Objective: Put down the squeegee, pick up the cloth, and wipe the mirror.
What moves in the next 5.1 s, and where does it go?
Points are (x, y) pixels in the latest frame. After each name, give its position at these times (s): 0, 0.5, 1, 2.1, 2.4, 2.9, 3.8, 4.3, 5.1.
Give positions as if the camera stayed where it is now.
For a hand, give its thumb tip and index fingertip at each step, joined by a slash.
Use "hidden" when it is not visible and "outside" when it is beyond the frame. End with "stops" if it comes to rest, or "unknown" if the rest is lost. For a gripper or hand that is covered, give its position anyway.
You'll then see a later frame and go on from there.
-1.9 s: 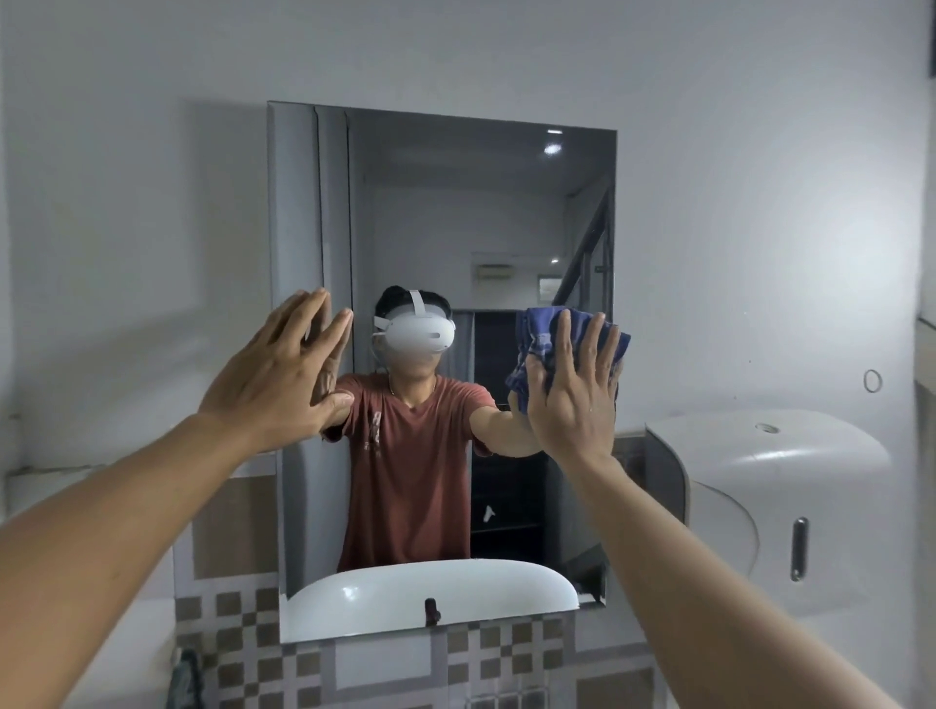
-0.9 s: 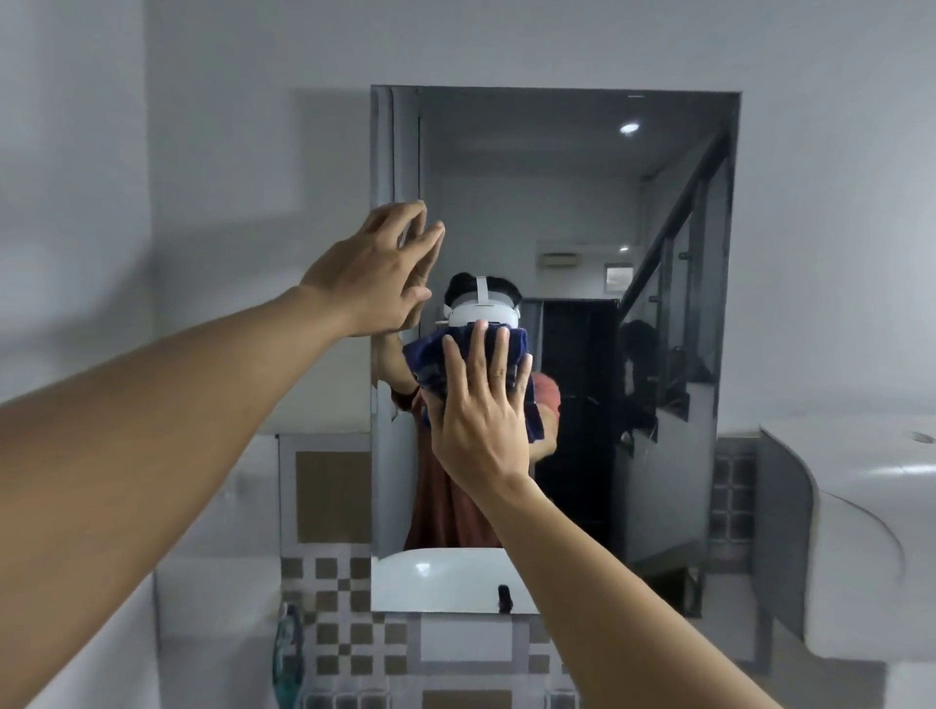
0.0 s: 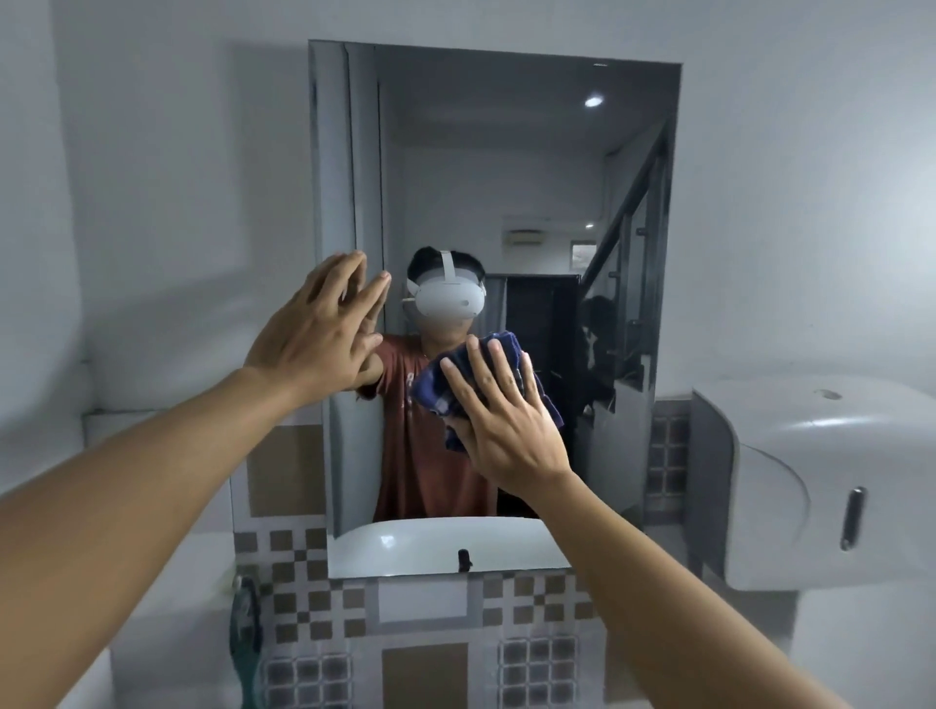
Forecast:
dark blue checked cloth: (483, 389) (595, 366) (590, 428) (418, 501) (480, 480) (582, 450) (491, 490) (393, 506) (603, 527)
left hand: (374, 337)/(374, 272) (403, 359)/(402, 280) (395, 347)/(395, 265) (378, 376)/(377, 302) (379, 398)/(377, 332) (395, 421)/(389, 353) (383, 406)/(379, 345) (382, 406)/(381, 346) (395, 424)/(387, 359)
right hand: (456, 413)/(455, 359) (570, 369)/(596, 323) (563, 431)/(598, 390) (407, 535)/(376, 488) (465, 517)/(443, 462) (564, 461)/(579, 411) (452, 506)/(466, 452) (372, 542)/(344, 502) (576, 538)/(609, 490)

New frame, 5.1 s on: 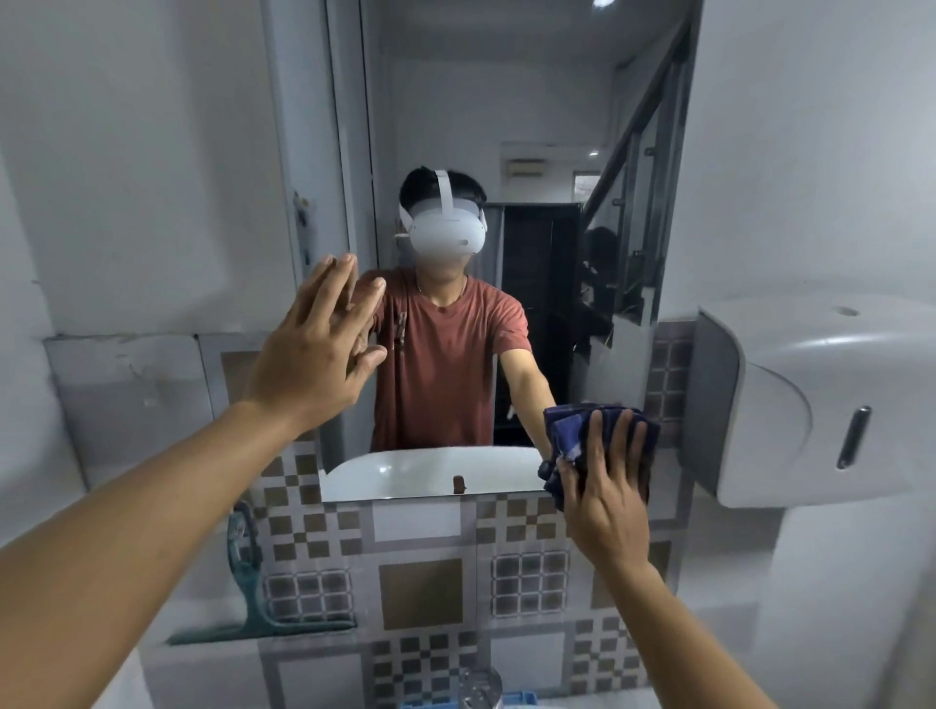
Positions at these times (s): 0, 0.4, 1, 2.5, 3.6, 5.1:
dark blue checked cloth: (597, 450) (543, 478) (389, 464) (219, 536) (120, 391) (119, 389)
left hand: (380, 347)/(369, 278) (377, 342)/(369, 277) (372, 338)/(368, 279) (239, 456)/(234, 474) (81, 346)/(115, 334) (78, 387)/(95, 344)
right hand: (570, 461)/(604, 414) (515, 512)/(527, 450) (370, 499)/(337, 462) (289, 506)/(283, 453) (162, 357)/(134, 329) (147, 378)/(130, 334)

